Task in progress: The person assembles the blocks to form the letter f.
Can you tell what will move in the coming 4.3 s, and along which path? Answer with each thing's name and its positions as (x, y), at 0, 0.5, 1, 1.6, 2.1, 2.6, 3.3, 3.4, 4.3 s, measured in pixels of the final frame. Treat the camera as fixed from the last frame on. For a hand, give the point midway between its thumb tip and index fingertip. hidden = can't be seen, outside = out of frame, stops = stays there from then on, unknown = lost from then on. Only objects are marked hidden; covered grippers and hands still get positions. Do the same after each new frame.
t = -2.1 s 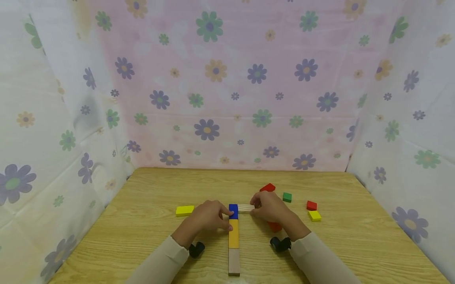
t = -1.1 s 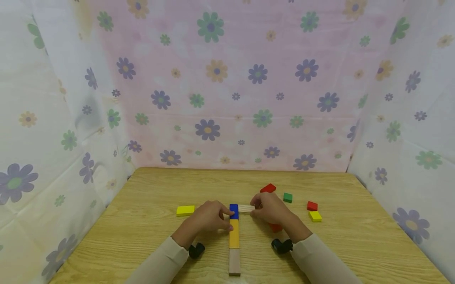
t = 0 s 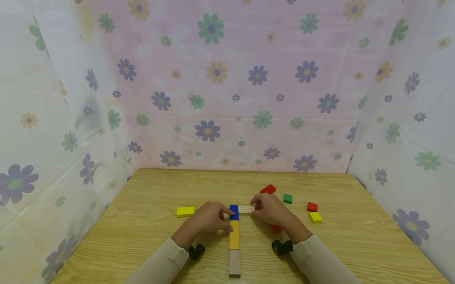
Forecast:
long yellow block: (186, 211) (186, 211) (186, 211) (186, 211) (186, 211) (186, 210) (190, 207) (192, 205) (213, 202)
left hand: (239, 225) (238, 224) (233, 216) (203, 201) (192, 209) (189, 214) (194, 210) (197, 208) (218, 205)

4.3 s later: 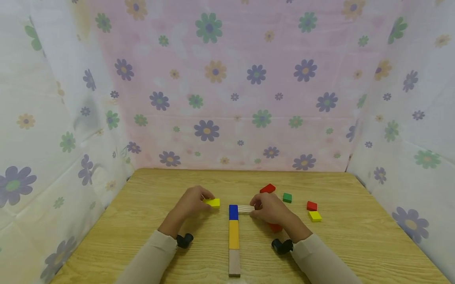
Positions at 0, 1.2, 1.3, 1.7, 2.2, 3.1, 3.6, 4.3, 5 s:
long yellow block: (212, 203) (221, 209) stops
left hand: (217, 205) (225, 210) (225, 211) (226, 211) (226, 212) (226, 212) (226, 212) (221, 212) (218, 212)

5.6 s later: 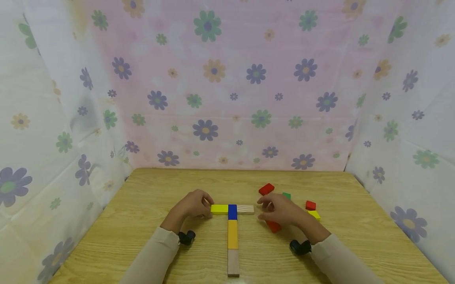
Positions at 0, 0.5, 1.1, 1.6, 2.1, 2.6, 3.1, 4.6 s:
red-orange block: (273, 225) (273, 225) (272, 223) (269, 220) (264, 210) (256, 201) (249, 197) (233, 196)
right hand: (262, 212) (272, 217) (278, 223) (276, 220) (268, 213) (262, 203) (254, 199) (237, 196)

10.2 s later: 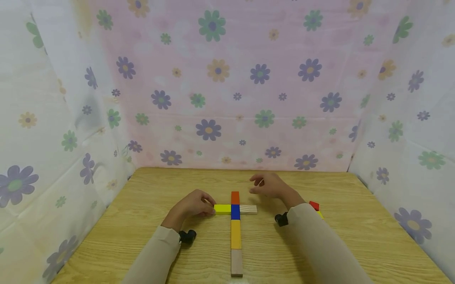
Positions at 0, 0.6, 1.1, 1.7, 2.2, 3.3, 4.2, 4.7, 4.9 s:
long red block: (271, 188) (271, 188) (271, 188) (269, 190) (269, 190) (268, 189) (257, 183) (247, 182) (244, 182)
right hand: (254, 186) (269, 180) (276, 184) (277, 189) (275, 191) (275, 192) (263, 188) (253, 187) (251, 188)

